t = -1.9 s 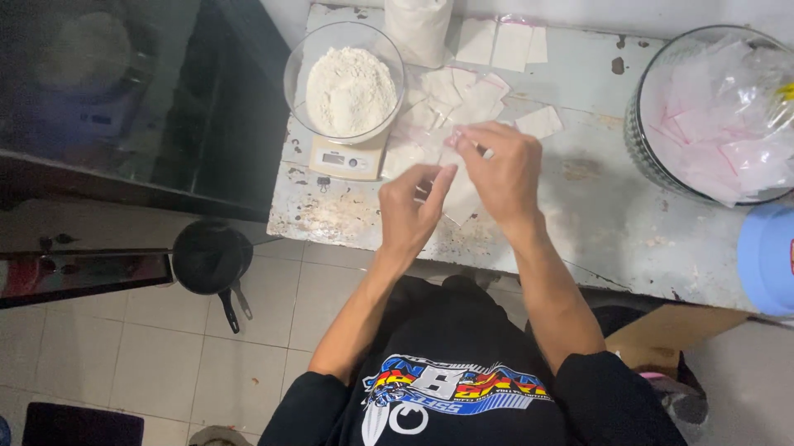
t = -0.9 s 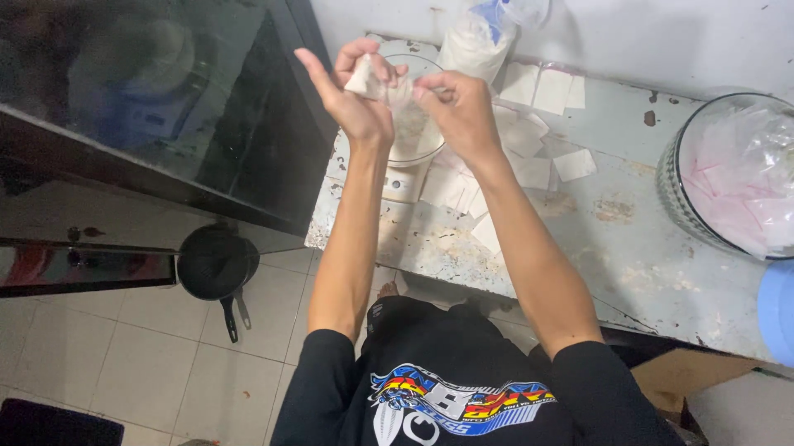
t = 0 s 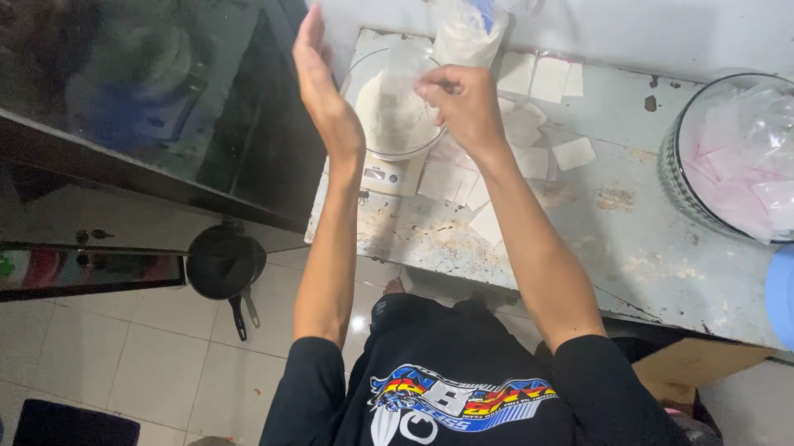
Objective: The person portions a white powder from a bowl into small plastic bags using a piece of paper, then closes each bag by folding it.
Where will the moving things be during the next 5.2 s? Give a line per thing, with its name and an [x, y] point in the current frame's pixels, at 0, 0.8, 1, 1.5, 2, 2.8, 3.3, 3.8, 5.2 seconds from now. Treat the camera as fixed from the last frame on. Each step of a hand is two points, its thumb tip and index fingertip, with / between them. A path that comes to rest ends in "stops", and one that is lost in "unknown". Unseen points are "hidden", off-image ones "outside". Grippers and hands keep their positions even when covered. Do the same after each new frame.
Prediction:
small zip bag of white powder: [407, 68] [392, 72] [394, 72] [412, 76] [508, 91] [667, 194] [658, 197] [788, 160] hidden
left hand: [307, 57]/[310, 12] [397, 121]/[371, 75] [397, 117]/[376, 75] [394, 106]/[355, 67] [506, 123]/[499, 79] [663, 195]/[650, 199] [650, 203]/[639, 207] [632, 242]/[630, 230] [480, 201]/[488, 180]
right hand: [417, 88]/[413, 86] [406, 93]/[401, 90] [406, 93]/[401, 92] [428, 88]/[427, 82] [508, 109]/[505, 106] [686, 206]/[675, 203] [678, 209]/[674, 206] [761, 182]/[756, 180] [489, 227]/[506, 200]

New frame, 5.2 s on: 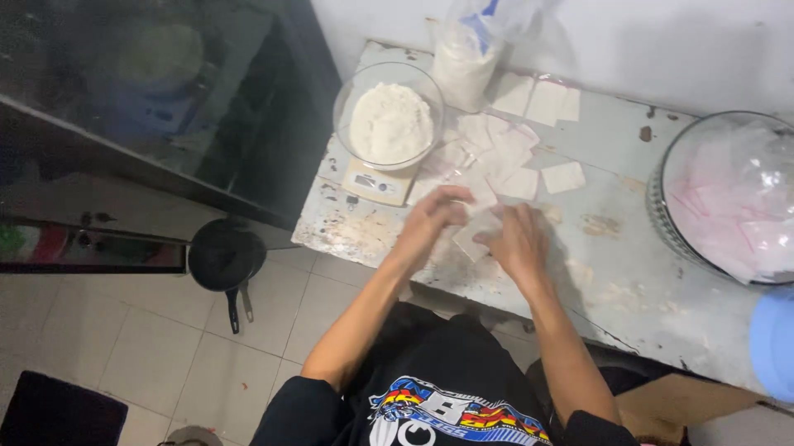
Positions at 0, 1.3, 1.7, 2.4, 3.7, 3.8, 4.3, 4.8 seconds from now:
small zip bag of white powder: [475, 235] [478, 193] [491, 192] [500, 189] [490, 201] [498, 202] [527, 204] [533, 208]
left hand: [461, 212]/[471, 193] [465, 190]/[463, 187] [478, 188]/[473, 185] [501, 185]/[504, 185] [485, 191]/[484, 195] [490, 193]/[489, 195] [541, 195]/[524, 197] [530, 202]/[521, 208]
right hand: [476, 239]/[495, 214] [509, 197]/[505, 192] [518, 199]/[519, 201] [499, 200]/[500, 197] [499, 193]/[499, 191] [512, 189]/[513, 188] [538, 193]/[543, 194] [545, 199]/[549, 200]

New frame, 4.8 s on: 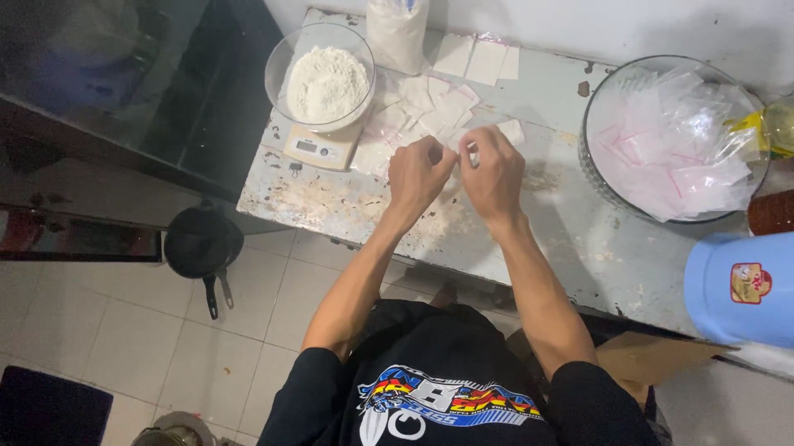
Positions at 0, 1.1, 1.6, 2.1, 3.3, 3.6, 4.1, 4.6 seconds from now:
small zip bag of white powder: [455, 159] [334, 73] [251, 43] [273, 36] [293, 15] [291, 18] [303, 28] [299, 30]
left hand: [449, 152]/[444, 160] [291, 75]/[345, 47] [176, 23]/[238, 11] outside/[274, 18] [220, 34]/[234, 6] [235, 39]/[241, 7] [263, 51]/[268, 17] [275, 59]/[286, 35]
right hand: [462, 147]/[463, 146] [352, 81]/[346, 80] [303, 56]/[301, 51] [315, 56]/[302, 43] [312, 52]/[311, 53] [311, 53]/[309, 55] [317, 57]/[315, 59] [324, 60]/[321, 62]

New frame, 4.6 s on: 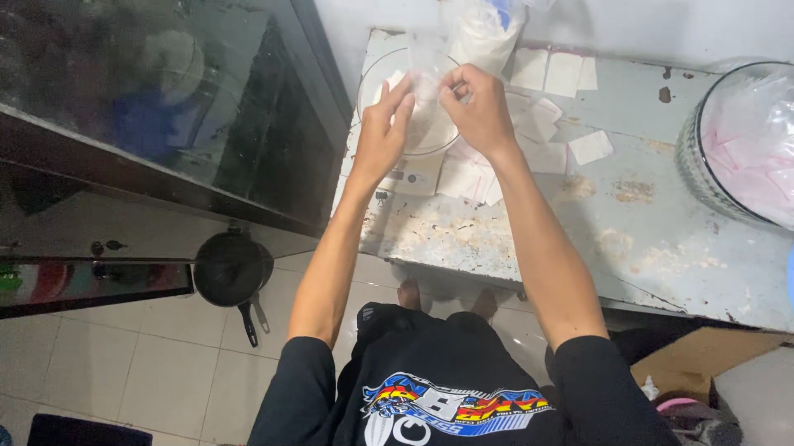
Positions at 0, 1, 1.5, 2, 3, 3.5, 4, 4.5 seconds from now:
small zip bag of white powder: [427, 64] [430, 69] [499, 117] [568, 156] outside outside hidden hidden
left hand: [410, 97]/[413, 70] [417, 97]/[423, 104] [490, 109]/[479, 113] [592, 126]/[588, 136] [677, 116]/[667, 119] [590, 129]/[583, 130] [552, 147]/[544, 146] [548, 153]/[542, 151]

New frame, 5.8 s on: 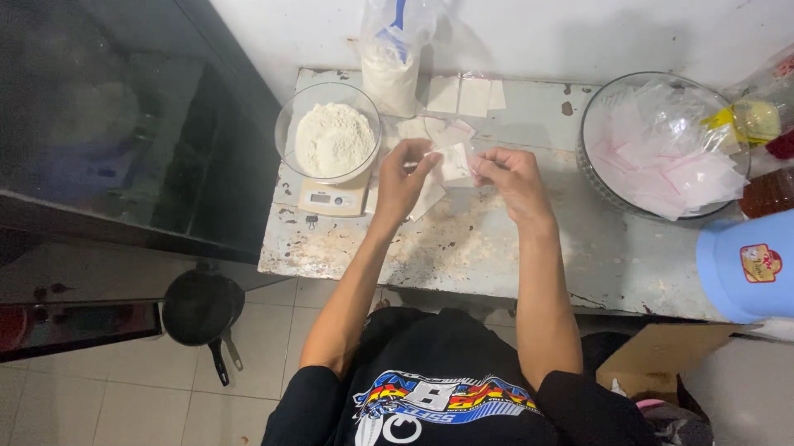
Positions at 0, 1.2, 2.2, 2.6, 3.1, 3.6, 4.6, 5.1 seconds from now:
small zip bag of white powder: [455, 162] [456, 165] [444, 155] [445, 153] [443, 151] [442, 156] [329, 131] [310, 118]
left hand: [440, 154]/[429, 144] [449, 160]/[446, 164] [457, 168]/[438, 132] [456, 162]/[436, 127] [448, 160]/[436, 130] [451, 163]/[442, 134] [328, 140]/[317, 122] [288, 129]/[287, 123]
right hand: [471, 161]/[472, 163] [462, 148]/[467, 151] [453, 154]/[454, 148] [455, 147]/[459, 143] [453, 148]/[451, 142] [452, 154]/[449, 148] [337, 121]/[337, 124] [319, 119]/[312, 110]

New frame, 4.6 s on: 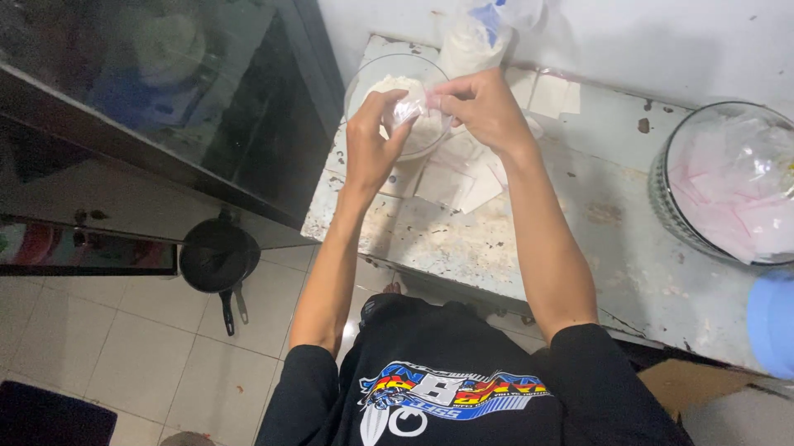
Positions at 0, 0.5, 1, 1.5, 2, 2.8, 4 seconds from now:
small zip bag of white powder: [412, 107] [389, 89] [392, 90] [398, 95] [404, 98] [400, 89] [432, 90]
left hand: [412, 117]/[406, 96] [366, 97]/[368, 91] [375, 89]/[376, 57] [379, 78]/[377, 62] [372, 76]/[369, 53] [383, 95]/[388, 98] [417, 91]/[418, 96]
right hand: [428, 99]/[425, 101] [403, 92]/[396, 82] [410, 93]/[408, 96] [416, 105]/[413, 107] [420, 95]/[418, 101] [415, 92]/[411, 96] [447, 99]/[443, 102]

